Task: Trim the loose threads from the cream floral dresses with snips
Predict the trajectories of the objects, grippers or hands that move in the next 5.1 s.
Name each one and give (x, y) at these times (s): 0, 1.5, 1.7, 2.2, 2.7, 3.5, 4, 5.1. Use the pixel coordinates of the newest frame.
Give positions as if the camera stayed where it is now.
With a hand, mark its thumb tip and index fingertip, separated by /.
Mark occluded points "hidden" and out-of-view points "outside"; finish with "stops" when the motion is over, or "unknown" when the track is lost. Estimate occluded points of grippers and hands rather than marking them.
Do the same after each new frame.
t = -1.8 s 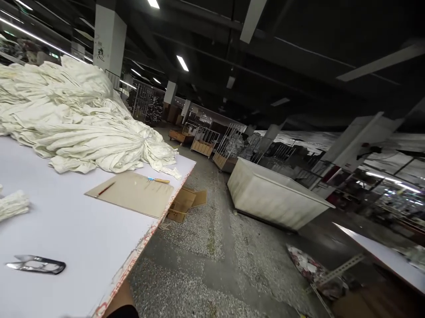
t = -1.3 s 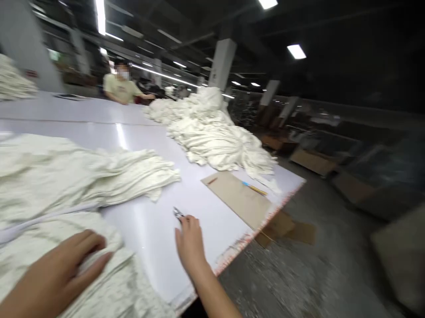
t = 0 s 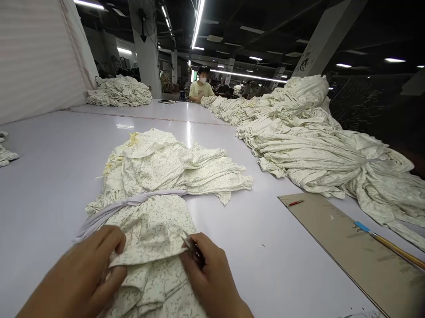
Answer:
black thread snips: (194, 250) (191, 273) (188, 272) (209, 243) (193, 273) (198, 269) (242, 274) (231, 269)
tied bundle of cream floral dresses: (156, 208) (149, 213) (149, 214) (149, 213) (147, 213) (146, 213) (147, 222) (153, 225)
left hand: (123, 260)/(127, 250) (170, 265)/(179, 255) (170, 267)/(181, 257) (174, 245)/(169, 261) (177, 237)/(163, 269) (174, 240)/(164, 263) (131, 171)/(131, 180) (151, 251)/(157, 216)
right hand: (185, 254)/(185, 256) (184, 276)/(181, 278) (182, 275)/(180, 276) (199, 244)/(197, 249) (183, 274)/(185, 273) (192, 269)/(191, 270) (231, 267)/(226, 274) (230, 274)/(221, 285)

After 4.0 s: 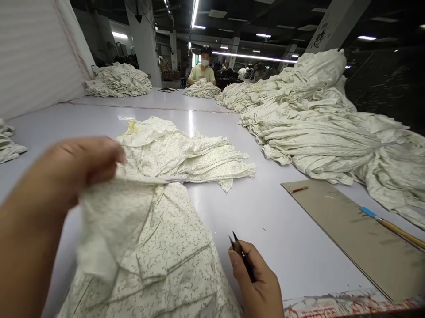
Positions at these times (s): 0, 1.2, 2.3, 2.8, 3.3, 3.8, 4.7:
black thread snips: (242, 254) (233, 251) (226, 261) (203, 279) (200, 275) stops
tied bundle of cream floral dresses: (149, 208) (155, 210) (161, 201) stops
left hand: (130, 158)/(130, 167) (154, 233)/(159, 202) (172, 266)/(192, 238) (169, 260)/(191, 239) (175, 256)/(192, 250) (170, 261)/(190, 249) (175, 260)/(190, 250)
right hand: (230, 248)/(226, 254) (229, 254)/(221, 263) (220, 260)/(211, 260) (193, 279)/(192, 275) (193, 276)/(191, 272) (192, 274)/(190, 271) (189, 275)/(192, 272)

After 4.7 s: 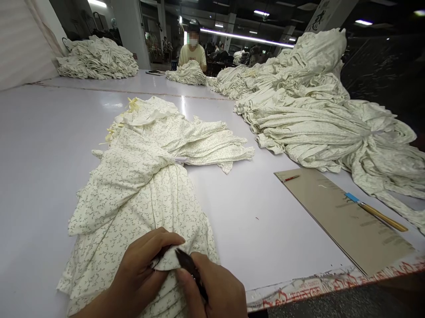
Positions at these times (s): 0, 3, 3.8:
black thread snips: (190, 269) (242, 256) (238, 283)
tied bundle of cream floral dresses: (149, 194) (158, 193) (159, 192)
left hand: (166, 256)/(182, 245) (146, 239)/(149, 210) (184, 270)/(205, 261)
right hand: (181, 272)/(184, 266) (232, 248)/(226, 259) (219, 275)/(216, 265)

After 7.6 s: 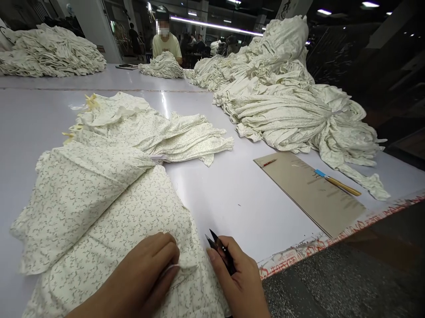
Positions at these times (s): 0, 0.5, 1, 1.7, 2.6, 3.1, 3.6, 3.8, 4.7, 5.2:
black thread snips: (221, 251) (200, 273) (206, 283) (194, 285) (197, 282) (194, 285) (209, 250) (205, 277) (222, 258) (223, 258)
tied bundle of cream floral dresses: (129, 190) (127, 193) (126, 192) (126, 194) (124, 194) (124, 195) (122, 193) (123, 195) (122, 193) (126, 192)
left hand: (176, 264)/(175, 275) (167, 272)/(172, 262) (166, 264)/(180, 259) (165, 268)/(179, 257) (164, 266)/(179, 258) (162, 269)/(178, 258) (169, 248)/(158, 273) (166, 236)/(143, 265) (143, 248)/(119, 274) (173, 267)/(166, 283)
right hand: (209, 247)/(210, 255) (188, 275)/(185, 273) (190, 282)/(191, 282) (182, 286)/(186, 288) (185, 282)/(185, 287) (180, 289)/(184, 290) (194, 246)/(194, 255) (188, 275)/(193, 281) (209, 257)/(212, 266) (210, 254)/(213, 267)

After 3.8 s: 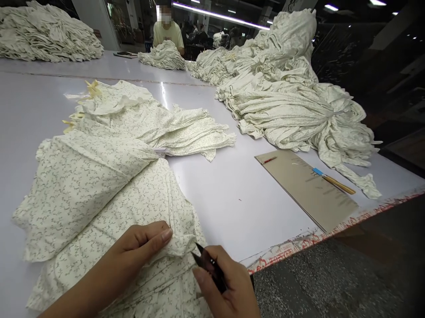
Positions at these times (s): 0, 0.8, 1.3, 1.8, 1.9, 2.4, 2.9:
black thread snips: (209, 266) (225, 248) (226, 248) (224, 242) (221, 243) (215, 238) (227, 251)
left hand: (173, 227)/(149, 254) (150, 237)/(127, 261) (176, 257)/(170, 271) (141, 214)/(141, 190) (165, 216)/(163, 193) (173, 181)/(171, 173) (173, 228)/(183, 213)
right hand: (193, 263)/(197, 269) (213, 247)/(215, 256) (214, 244)/(216, 257) (212, 238)/(215, 248) (210, 239)/(212, 250) (203, 234)/(204, 242) (215, 248)/(214, 253)

